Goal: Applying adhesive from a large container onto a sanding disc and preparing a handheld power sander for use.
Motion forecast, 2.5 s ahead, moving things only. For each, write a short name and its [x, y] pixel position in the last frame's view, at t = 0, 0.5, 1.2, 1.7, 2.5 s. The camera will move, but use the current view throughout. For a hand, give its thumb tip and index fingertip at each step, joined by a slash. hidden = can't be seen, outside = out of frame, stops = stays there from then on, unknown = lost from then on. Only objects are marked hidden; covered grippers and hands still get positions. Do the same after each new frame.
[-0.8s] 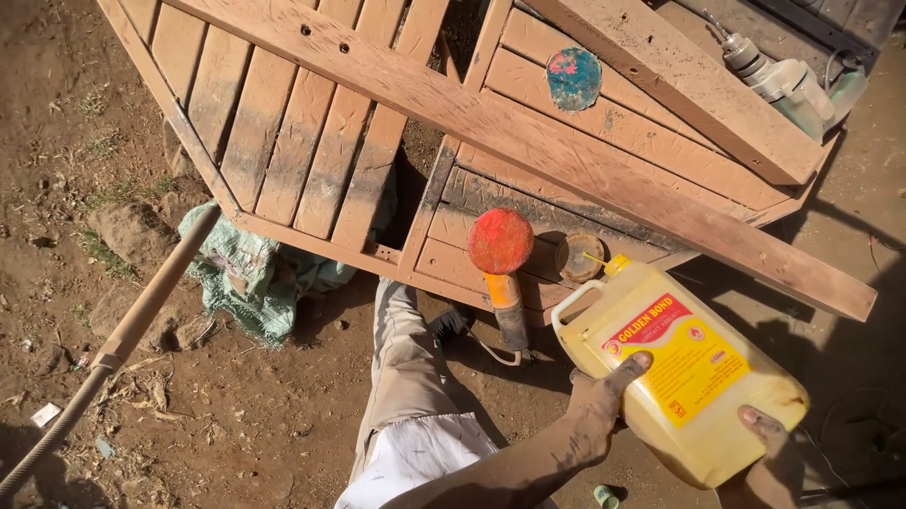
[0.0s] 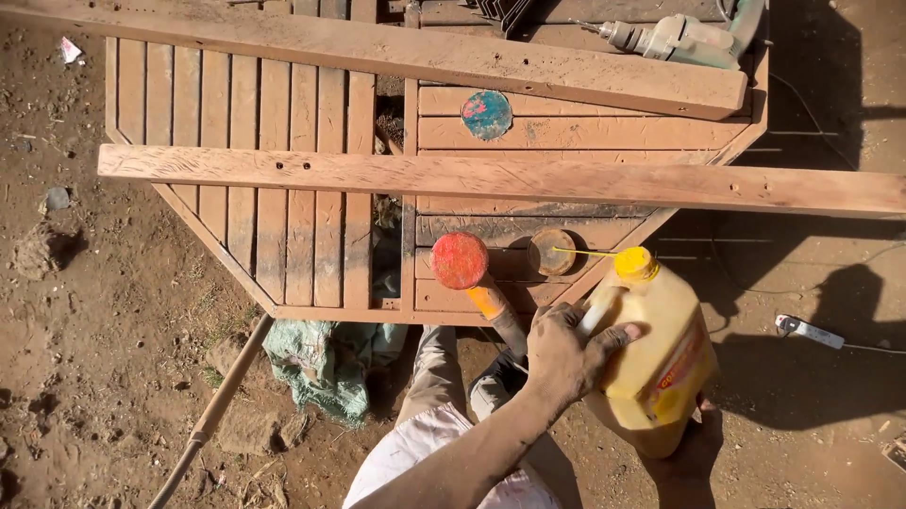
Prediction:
large yellow adhesive jug: [648, 353] [720, 372] [648, 345] [270, 251] [252, 174]
left hand: [639, 331]/[595, 330] [697, 359]/[671, 323] [656, 372]/[652, 345] [243, 276]/[239, 317] [385, 225]/[369, 225]
right hand: [701, 401]/[670, 365] [740, 387]/[702, 361] [716, 404]/[693, 397] [557, 184]/[569, 183] [477, 129]/[522, 112]

